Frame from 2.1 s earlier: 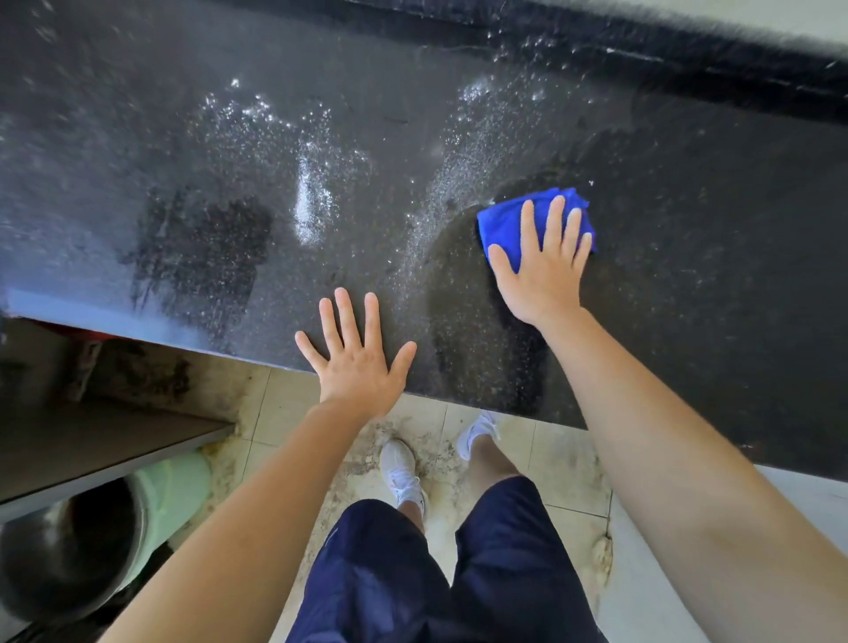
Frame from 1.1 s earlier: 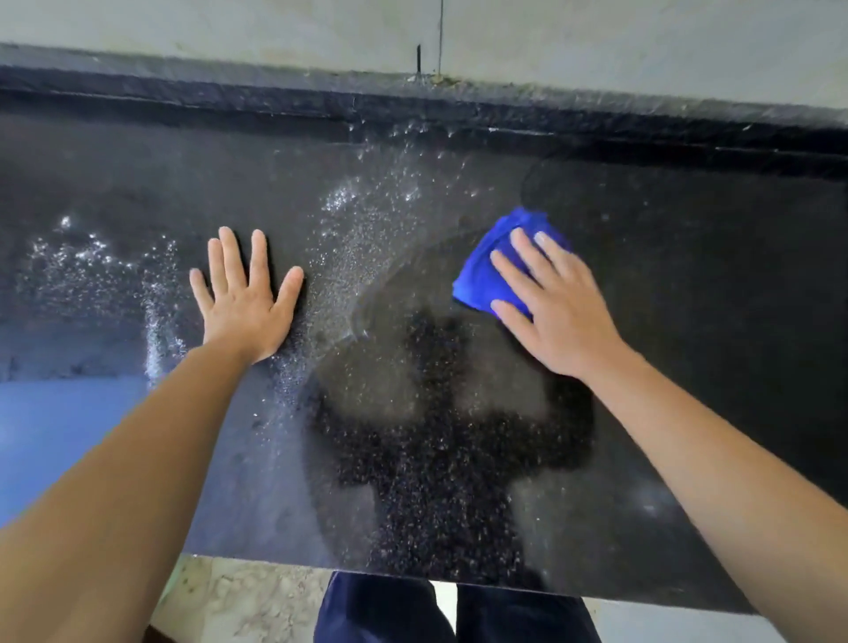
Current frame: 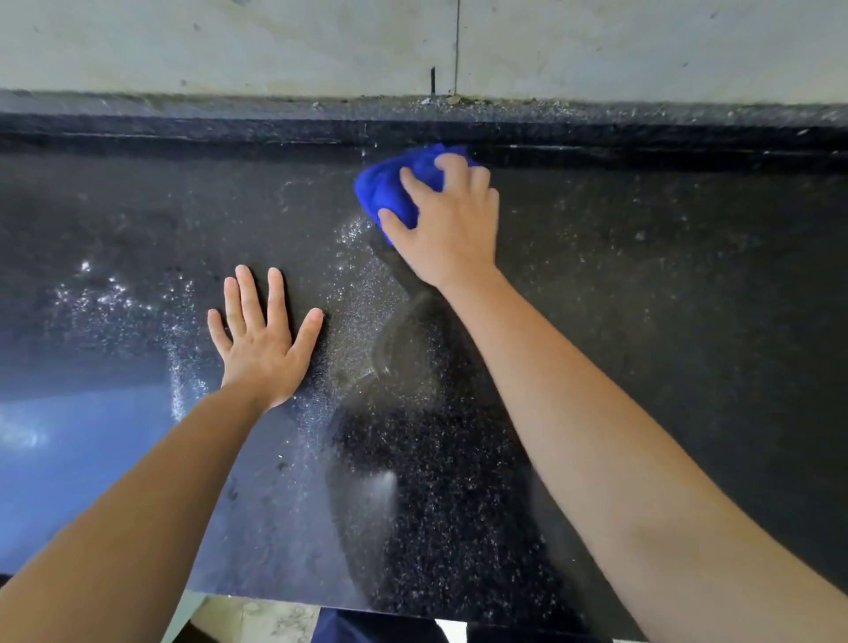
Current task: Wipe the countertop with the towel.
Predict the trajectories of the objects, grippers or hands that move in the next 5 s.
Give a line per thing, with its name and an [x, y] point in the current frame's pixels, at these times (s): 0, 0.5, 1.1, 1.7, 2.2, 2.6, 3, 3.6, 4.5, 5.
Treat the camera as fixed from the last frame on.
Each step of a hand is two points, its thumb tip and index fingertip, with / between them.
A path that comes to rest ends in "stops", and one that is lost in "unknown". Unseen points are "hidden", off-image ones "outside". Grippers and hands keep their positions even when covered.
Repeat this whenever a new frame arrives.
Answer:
blue towel: [411, 183] [393, 161] [365, 174] [436, 352] [564, 215] [494, 257] [396, 369] [315, 303] [317, 293] [238, 393]
left hand: [315, 313]/[272, 273] [315, 311]/[272, 269] [315, 313]/[272, 270] [310, 310]/[269, 270] [313, 311]/[271, 271] [317, 312]/[274, 271] [309, 311]/[272, 272] [219, 380]/[187, 337] [197, 380]/[162, 343] [178, 385]/[144, 347]
right hand: [392, 213]/[416, 176] [355, 179]/[401, 153] [337, 198]/[364, 169] [419, 378]/[435, 343] [527, 232]/[557, 204] [470, 276]/[486, 242] [387, 399]/[387, 362] [314, 326]/[319, 289] [327, 320]/[312, 291] [247, 428]/[233, 400]

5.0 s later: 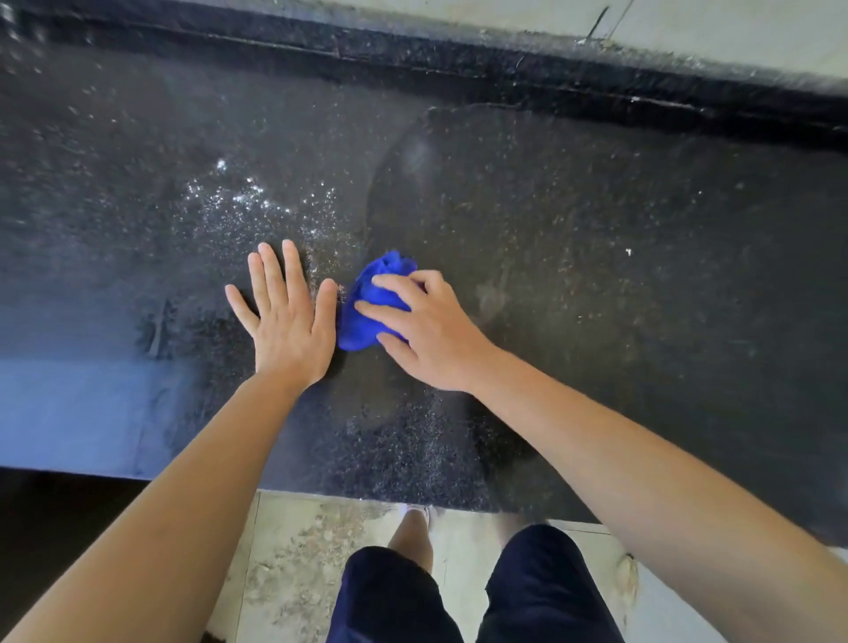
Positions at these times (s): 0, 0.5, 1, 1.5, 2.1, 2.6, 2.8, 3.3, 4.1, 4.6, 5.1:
blue towel: [378, 300] [513, 236] [499, 219] [443, 398] [467, 479] [586, 361] [453, 456] [381, 464] [286, 463] [468, 217] [349, 264]
left hand: [324, 284]/[285, 247] [321, 390]/[283, 345] [324, 413]/[283, 367] [327, 428]/[284, 381] [353, 442]/[300, 395] [361, 443]/[306, 395] [358, 445]/[305, 397] [264, 442]/[239, 400] [239, 393]/[220, 348] [216, 346]/[176, 303] [196, 308]/[137, 267]
right hand: [386, 334]/[369, 307] [496, 258]/[510, 226] [492, 232]/[502, 197] [446, 431]/[435, 393] [466, 513]/[462, 472] [562, 385]/[572, 348] [442, 493]/[442, 452] [376, 505]/[374, 461] [297, 500]/[275, 471] [446, 232]/[463, 204] [371, 276]/[359, 251]

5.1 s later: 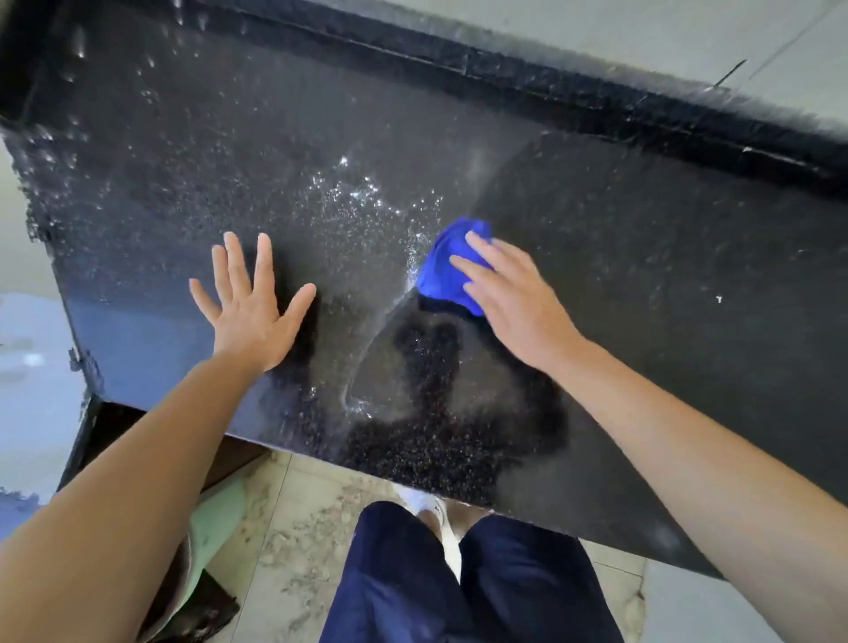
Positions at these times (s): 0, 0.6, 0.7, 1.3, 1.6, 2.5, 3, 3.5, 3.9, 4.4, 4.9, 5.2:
blue towel: [454, 266] [412, 278] [439, 221] [431, 162] [393, 96] [371, 197] [377, 253] [495, 233] [320, 442] [420, 397] [410, 249] [304, 275]
left hand: [308, 286]/[262, 241] [330, 278]/[280, 236] [330, 275]/[279, 233] [329, 277]/[280, 233] [329, 276]/[278, 234] [329, 277]/[279, 233] [308, 265]/[284, 229] [256, 364]/[224, 316] [264, 376]/[222, 325] [264, 373]/[228, 323] [196, 343]/[166, 305] [204, 350]/[169, 311]
right hand: [475, 281]/[465, 256] [425, 305]/[406, 286] [457, 237]/[446, 219] [435, 188]/[427, 162] [377, 121]/[388, 100] [378, 221]/[364, 201] [372, 276]/[373, 246] [482, 243]/[498, 217] [337, 471]/[315, 445] [407, 427]/[415, 395] [408, 270]/[412, 237] [311, 303]/[305, 274]

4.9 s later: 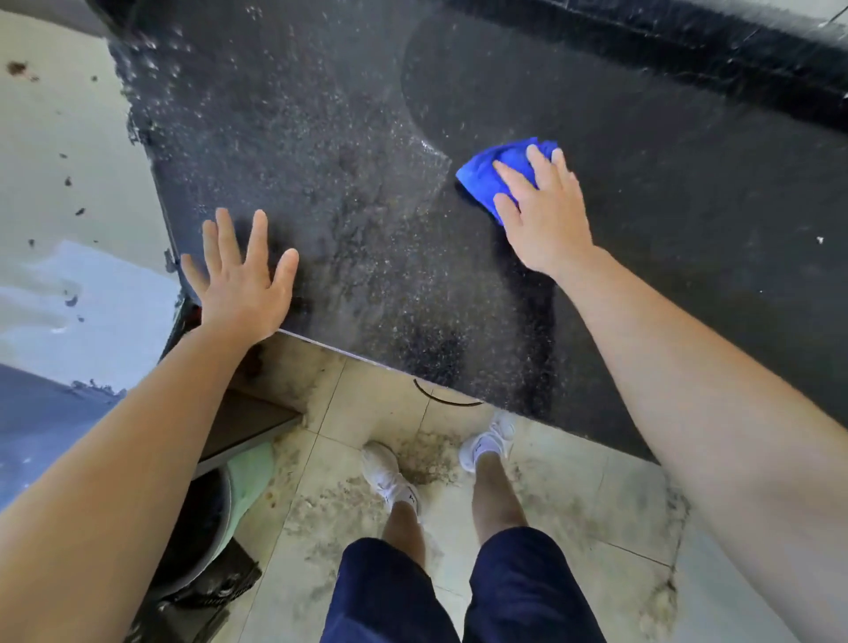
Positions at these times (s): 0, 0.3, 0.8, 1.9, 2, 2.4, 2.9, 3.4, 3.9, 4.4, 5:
blue towel: [506, 175] [400, 194] [460, 136] [290, 299] [323, 335] [297, 189] [350, 233] [296, 247] [332, 118] [416, 32] outside
left hand: [291, 254]/[260, 217] [295, 264]/[261, 225] [296, 261]/[261, 223] [182, 279]/[156, 240] [181, 279]/[155, 240] [183, 270]/[157, 237] [178, 268]/[157, 237] [187, 277]/[153, 243] [185, 140]/[122, 107] [197, 135]/[137, 115] [200, 136]/[137, 112]
right hand: [504, 195]/[506, 165] [407, 221]/[399, 195] [458, 155]/[458, 127] [296, 332]/[287, 299] [337, 370]/[321, 336] [283, 216]/[294, 179] [347, 258]/[348, 219] [306, 283]/[297, 247] [320, 152]/[333, 118] [387, 55]/[410, 33] [410, 7]/outside

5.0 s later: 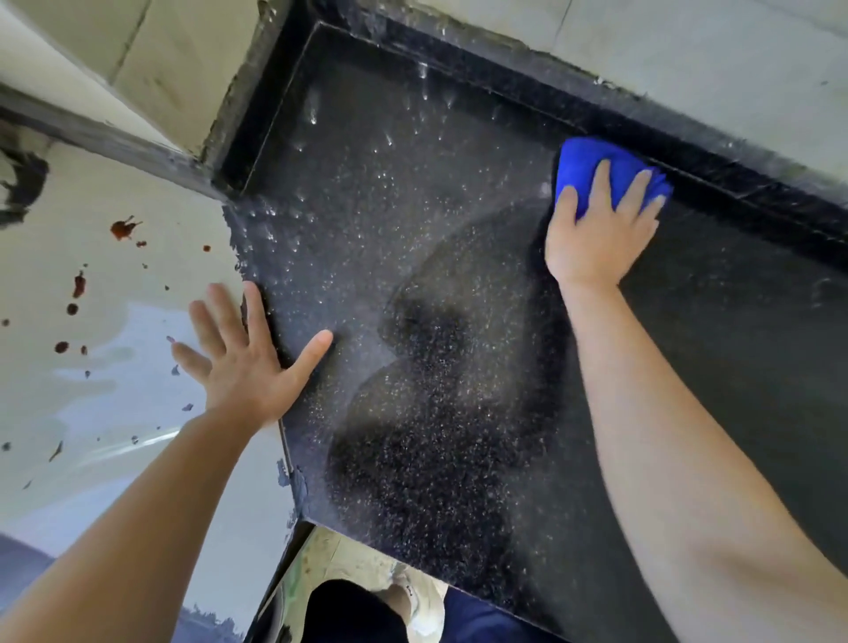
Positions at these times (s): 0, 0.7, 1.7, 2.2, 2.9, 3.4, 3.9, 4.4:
blue towel: [607, 175] [541, 142] [419, 179] [358, 87] [322, 114] [308, 217] [297, 234] [264, 280]
left hand: [330, 337]/[254, 286] [327, 332]/[256, 284] [277, 288]/[213, 237] [276, 289]/[211, 235] [277, 286]/[210, 234] [277, 286]/[211, 234] [262, 284]/[212, 240] [259, 418]/[209, 361]
right hand: [571, 191]/[608, 167] [502, 163]/[534, 134] [403, 208]/[426, 171] [344, 114]/[375, 78] [317, 135]/[329, 99] [318, 254]/[306, 218] [296, 271]/[286, 223] [270, 318]/[258, 276]

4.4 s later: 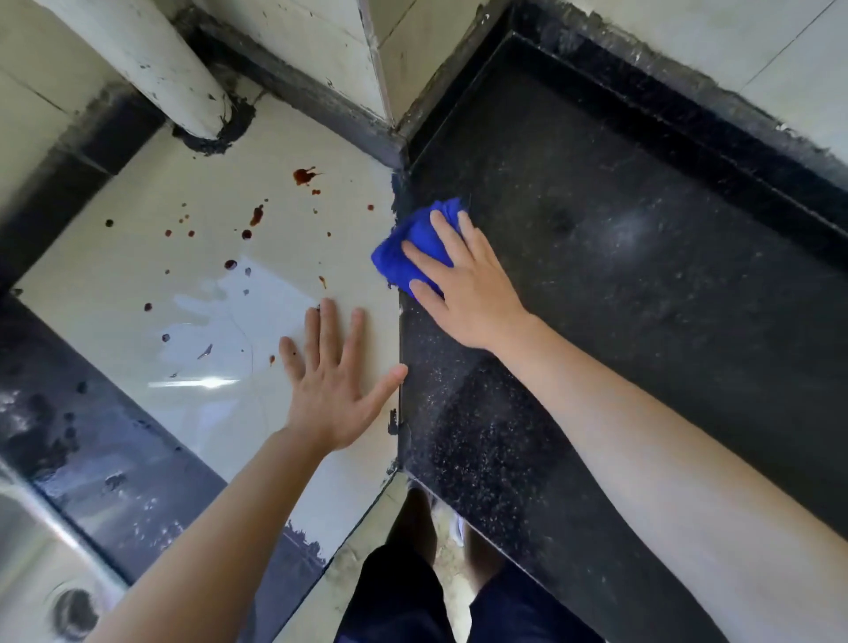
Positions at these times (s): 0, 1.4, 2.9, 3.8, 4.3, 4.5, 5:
blue towel: [420, 247] [452, 410] [539, 520] [377, 474] [281, 366] [314, 484] [323, 273]
left hand: [399, 366]/[355, 307] [384, 370]/[357, 315] [381, 552]/[351, 463] [250, 451]/[206, 400] [229, 443]/[202, 399] stops
right hand: [418, 281]/[412, 242] [450, 452]/[446, 400] [507, 549]/[536, 498] [356, 513]/[372, 454] [262, 405]/[273, 353] [311, 532]/[306, 475] [299, 306]/[318, 258]

